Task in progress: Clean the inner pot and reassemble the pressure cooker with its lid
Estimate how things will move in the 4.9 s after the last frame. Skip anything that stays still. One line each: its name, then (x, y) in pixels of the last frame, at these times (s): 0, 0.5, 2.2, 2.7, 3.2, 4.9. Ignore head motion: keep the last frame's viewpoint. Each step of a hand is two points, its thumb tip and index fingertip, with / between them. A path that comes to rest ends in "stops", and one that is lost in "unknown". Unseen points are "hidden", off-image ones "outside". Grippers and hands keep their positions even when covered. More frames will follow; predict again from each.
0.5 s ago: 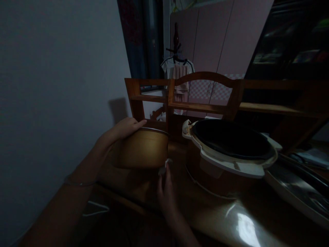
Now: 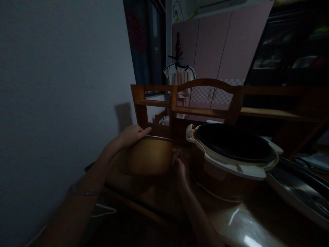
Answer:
white paper towel: (176, 156) (176, 150) hidden (175, 162) hidden (158, 147)
left hand: (152, 129)/(140, 141) (152, 129)/(141, 142) (149, 127)/(140, 139) (150, 125)/(141, 136) (149, 126)/(141, 138) (165, 132)/(156, 138)
right hand: (177, 157)/(172, 155) (175, 152)/(175, 146) unknown

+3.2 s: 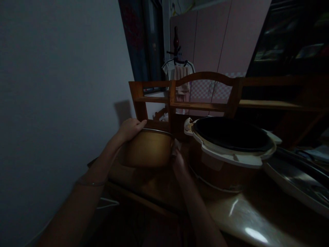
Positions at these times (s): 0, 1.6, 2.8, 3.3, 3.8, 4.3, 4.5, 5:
white paper towel: hidden (156, 140) (178, 161) (174, 165) stops
left hand: (147, 121)/(140, 133) (164, 126)/(155, 133) (158, 129)/(146, 138) (159, 129)/(150, 137) (159, 132)/(149, 139) (159, 131)/(151, 138) (158, 132)/(149, 139) (155, 133)/(145, 141)

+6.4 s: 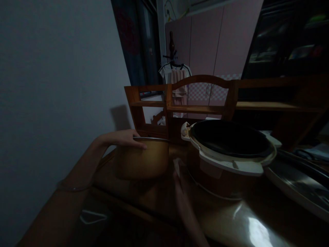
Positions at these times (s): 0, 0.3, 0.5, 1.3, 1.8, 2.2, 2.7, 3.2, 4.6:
white paper towel: (177, 166) (175, 155) (173, 151) (167, 151) (160, 152) (159, 155) (163, 162) (163, 170) (160, 176)
left hand: (145, 148)/(139, 151) (146, 150)/(140, 152) (147, 149)/(141, 151) (151, 141)/(137, 144) (152, 139)/(136, 142) (149, 139)/(137, 143) (152, 139)/(140, 144) (151, 138)/(139, 144) (140, 141)/(126, 148)
right hand: (175, 173)/(176, 163) (176, 154)/(170, 150) (174, 152)/(168, 149) (162, 163)/(165, 148) (156, 168)/(153, 153) (157, 173)/(152, 158) (170, 172)/(158, 171) (168, 183)/(158, 177) (161, 197)/(155, 180)

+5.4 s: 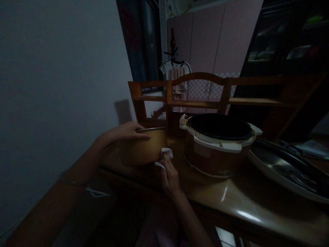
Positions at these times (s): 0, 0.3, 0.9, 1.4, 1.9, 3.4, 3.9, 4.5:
golden inner pot: (143, 147) (143, 148) (144, 137) (144, 135) stops
white paper towel: (164, 156) (166, 156) (171, 153) (169, 156) (169, 156) (166, 158) stops
left hand: (150, 138)/(143, 140) (160, 135)/(154, 138) (158, 126)/(153, 131) (156, 123)/(155, 127) (154, 123)/(155, 126) (157, 124)/(150, 129) (157, 123)/(151, 127) (158, 123)/(154, 127)
right hand: (163, 170)/(157, 162) (164, 168)/(158, 164) (169, 162)/(170, 151) (164, 166)/(166, 155) (163, 168)/(168, 155) (164, 167)/(165, 154) (163, 164)/(163, 153) (163, 165)/(163, 154)

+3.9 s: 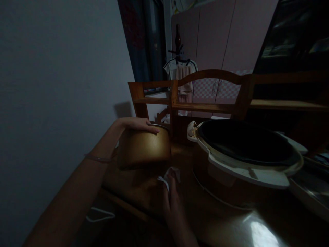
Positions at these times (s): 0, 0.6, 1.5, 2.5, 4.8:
golden inner pot: (144, 146) (145, 146) (144, 147) (141, 153) (142, 150)
white paper towel: (170, 177) (169, 177) (171, 177) (169, 173) (167, 168)
left hand: (160, 133)/(152, 137) (160, 133)/(156, 136) (158, 135)/(156, 137) (158, 140)/(155, 142) (159, 137)/(155, 141)
right hand: (166, 186)/(166, 172) (166, 187)/(167, 172) (168, 185)/(168, 171) (171, 176)/(168, 167) (166, 178)/(162, 168)

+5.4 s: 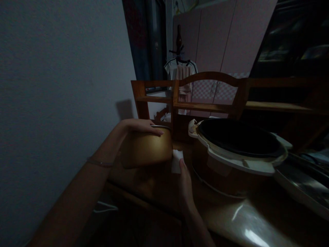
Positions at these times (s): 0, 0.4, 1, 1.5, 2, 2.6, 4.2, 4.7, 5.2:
golden inner pot: (147, 146) (146, 146) (147, 147) (146, 150) (145, 158) (142, 156) (145, 150) (143, 150) (142, 153)
white paper towel: (177, 160) (175, 163) (180, 167) (175, 170) (173, 158) (170, 143) (179, 163) (174, 165) (177, 164)
left hand: (163, 134)/(158, 138) (164, 135)/(159, 138) (165, 135)/(159, 139) (164, 137)/(158, 142) (159, 148)/(156, 150) (161, 137)/(150, 144) (158, 132)/(145, 136) (152, 132)/(141, 138) (150, 136)/(140, 141)
right hand: (182, 160)/(177, 157) (178, 164)/(175, 162) (182, 165)/(178, 160) (185, 170)/(179, 167) unknown

